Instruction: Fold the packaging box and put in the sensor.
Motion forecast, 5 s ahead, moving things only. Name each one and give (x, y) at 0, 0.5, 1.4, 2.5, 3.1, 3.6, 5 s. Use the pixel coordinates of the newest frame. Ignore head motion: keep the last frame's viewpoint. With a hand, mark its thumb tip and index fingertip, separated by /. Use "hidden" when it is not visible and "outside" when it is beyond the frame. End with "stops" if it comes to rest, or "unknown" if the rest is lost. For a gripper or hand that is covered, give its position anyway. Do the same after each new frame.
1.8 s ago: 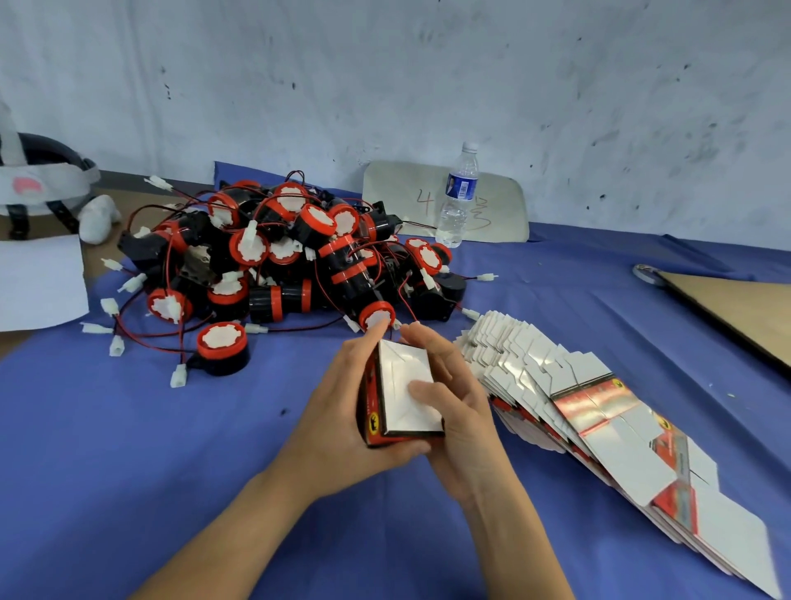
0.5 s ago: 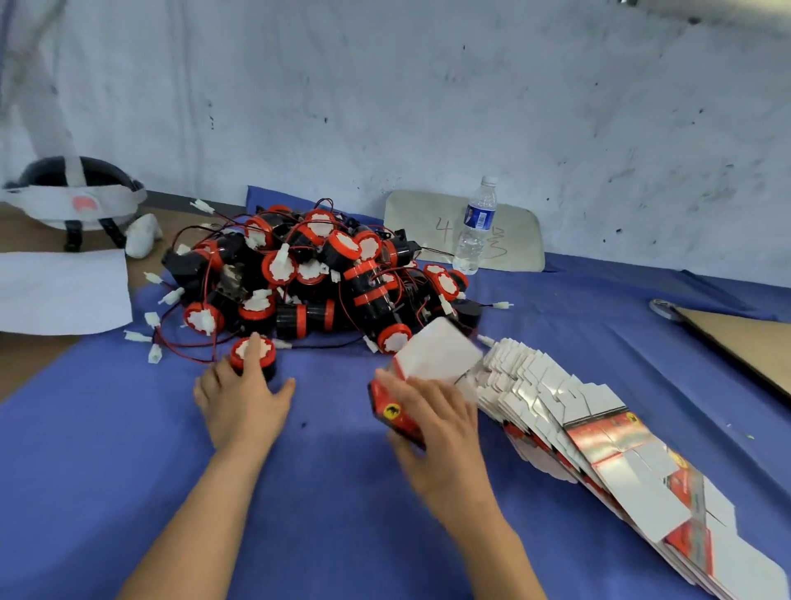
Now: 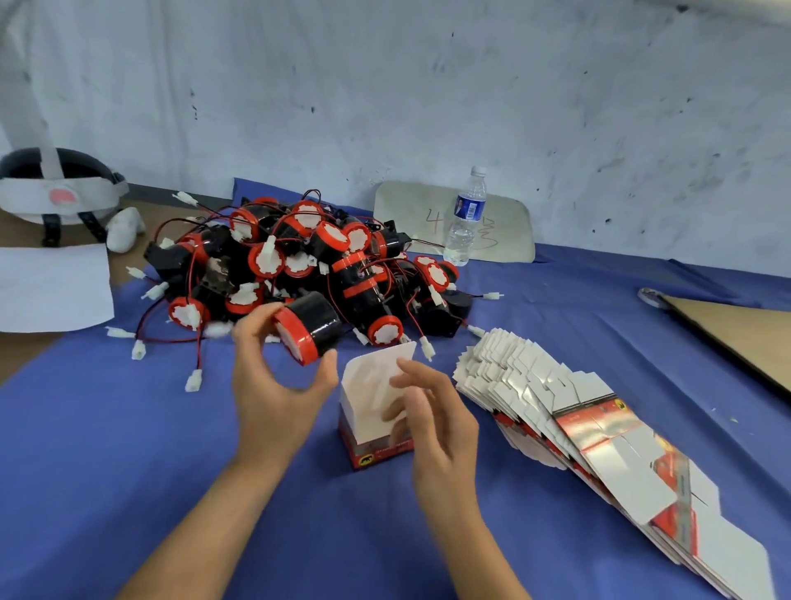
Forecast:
red and white packaging box: (376, 418) (394, 436) (380, 390) (391, 391) (389, 390) (374, 400) (388, 409)
round black and red wired sensor: (308, 328) (405, 404) (370, 401) (379, 404) (375, 406) (373, 407) hidden
left hand: (334, 347)/(290, 302) (383, 396)/(424, 366) (408, 404)/(396, 375) (389, 401)/(396, 363) (385, 399)/(385, 333) (360, 391)/(333, 318) (373, 396)/(388, 377)
right hand: (413, 387)/(391, 366) (439, 371)/(436, 364) (414, 379)/(389, 362) (410, 388)/(417, 389) (395, 381)/(384, 396) (383, 399)/(380, 400) (383, 398)/(382, 379)

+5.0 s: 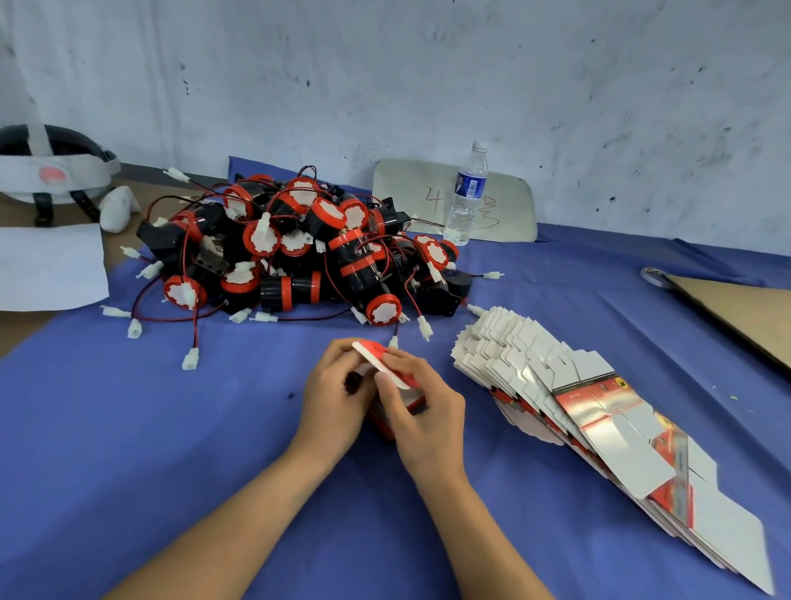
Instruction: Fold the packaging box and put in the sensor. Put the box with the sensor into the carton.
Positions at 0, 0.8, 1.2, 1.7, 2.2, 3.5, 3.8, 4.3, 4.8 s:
red and white packaging box: (386, 386) (380, 386) (387, 387) (385, 392) (388, 393) (394, 382) (413, 390) (545, 444) outside
left hand: (371, 373)/(385, 354) (344, 363)/(369, 358) (366, 359)/(380, 339) (361, 373)/(376, 366) (358, 369)/(373, 363) (369, 386)/(368, 389) (394, 434)/(416, 359) (430, 456)/(430, 373) (418, 431)/(428, 375)
right hand: (380, 374)/(379, 356) (361, 386)/(360, 368) (397, 371)/(390, 351) (376, 391)/(374, 370) (379, 391)/(377, 369) (391, 417)/(378, 382) (421, 402)/(413, 359) (566, 417)/(576, 412) (711, 473)/outside

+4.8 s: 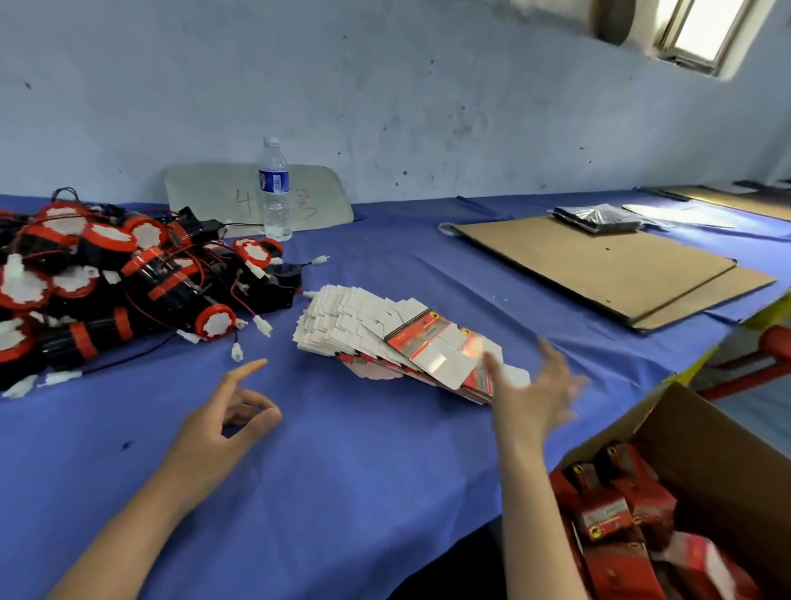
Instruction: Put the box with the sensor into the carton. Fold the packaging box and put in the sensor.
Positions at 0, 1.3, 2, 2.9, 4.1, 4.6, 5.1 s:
red and white packaging box: (426, 343) (202, 372) (230, 363) (239, 383) (260, 380) (254, 376) (254, 375)
left hand: (276, 416)/(271, 364) (206, 360)/(162, 329) (265, 390)/(162, 309) (268, 394)/(183, 315) (278, 389)/(244, 319) (273, 384)/(266, 360) (271, 394)/(238, 368)
right hand: (488, 352)/(539, 337) (201, 374)/(201, 335) (235, 342)/(245, 289) (234, 359)/(223, 310) (261, 365)/(247, 329) (272, 346)/(258, 315) (271, 343)/(256, 311)

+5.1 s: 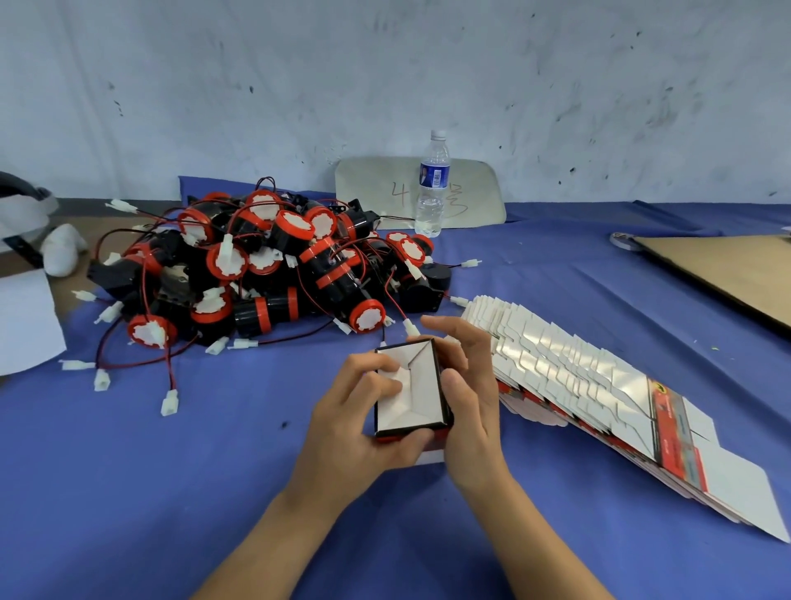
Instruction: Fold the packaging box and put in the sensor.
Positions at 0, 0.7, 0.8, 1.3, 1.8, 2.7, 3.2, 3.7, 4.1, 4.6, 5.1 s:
red and white packaging box: (412, 393) (422, 400) (416, 408) (417, 442) (399, 401) (373, 427) (373, 427) (427, 419) (410, 390) (404, 376) (409, 390)
round black and red wired sensor: (173, 293) (173, 293) (171, 296) (346, 366) (331, 380) (258, 343) (388, 341) (396, 359) (411, 367) (409, 386) (392, 393)
left hand: (427, 421)/(397, 383) (196, 398)/(196, 376) (215, 371)/(228, 352) (411, 412)/(411, 331) (340, 385)/(330, 327) (209, 323)/(313, 322) (416, 397)/(363, 311) (439, 434)/(411, 384) (414, 416)/(371, 332) (409, 415)/(419, 378) (371, 397)/(382, 392)
right hand: (439, 365)/(424, 324) (444, 337)/(414, 360) (435, 335)/(401, 359) (404, 366)/(400, 331) (440, 354)/(435, 369) (370, 394)/(381, 327) (429, 351)/(423, 348) (423, 349)/(414, 351) (452, 352)/(443, 345) (443, 392)/(429, 373) (498, 350)/(552, 300)

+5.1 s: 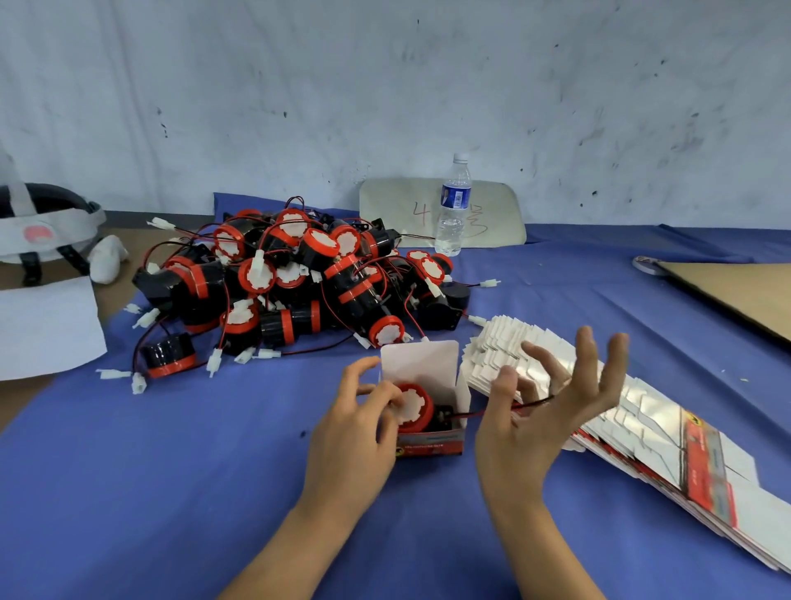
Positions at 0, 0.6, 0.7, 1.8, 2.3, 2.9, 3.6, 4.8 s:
red and white packaging box: (425, 406) (426, 398) (421, 394) (403, 386) (404, 378) (401, 378) (398, 374) (405, 379)
round black and red wired sensor: (410, 407) (410, 406) (406, 403) (394, 396) (398, 391) (395, 385) (398, 396) (399, 390)
left hand: (388, 411)/(399, 407) (439, 435)/(441, 400) (434, 433)/(433, 401) (418, 419)/(409, 382) (409, 415)/(408, 381) (400, 412)/(406, 370) (389, 414)/(386, 365) (420, 408)/(420, 398)
right hand: (515, 370)/(570, 323) (518, 392)/(562, 322) (502, 393)/(525, 319) (432, 377)/(423, 371) (439, 379)/(433, 379) (431, 384)/(415, 362) (414, 396)/(409, 382) (465, 410)/(446, 384)

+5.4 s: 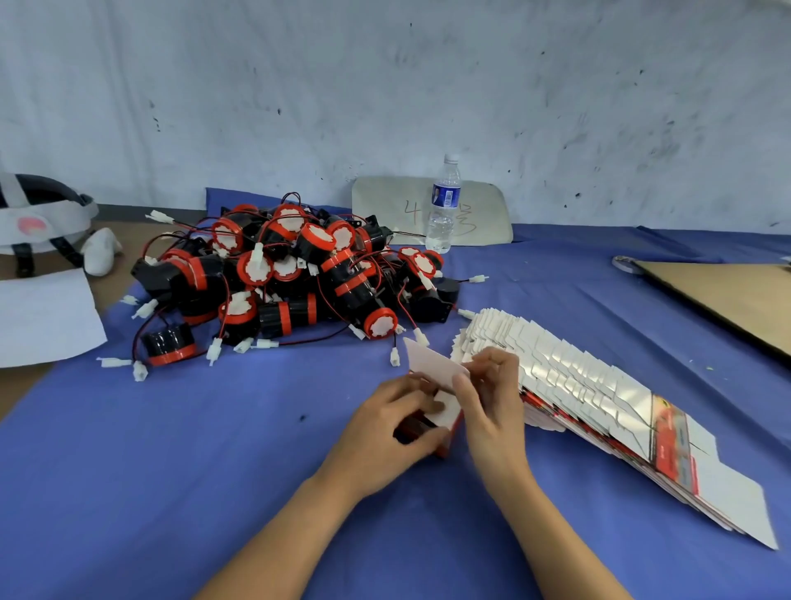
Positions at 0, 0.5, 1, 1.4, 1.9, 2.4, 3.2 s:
red and white packaging box: (435, 402) (438, 415) (426, 414) (424, 413) (423, 404) (430, 409) outside
left hand: (448, 431)/(443, 403) (435, 420)/(442, 413) (403, 402)/(402, 388) (400, 397)/(397, 394) (399, 400)/(408, 388) (403, 388)/(412, 384) (399, 386)/(423, 395)
right hand: (453, 375)/(461, 360) (436, 381)/(423, 364) (420, 416)/(415, 389) (422, 423)/(415, 390) (422, 424)/(411, 395) (424, 435)/(410, 393) outside

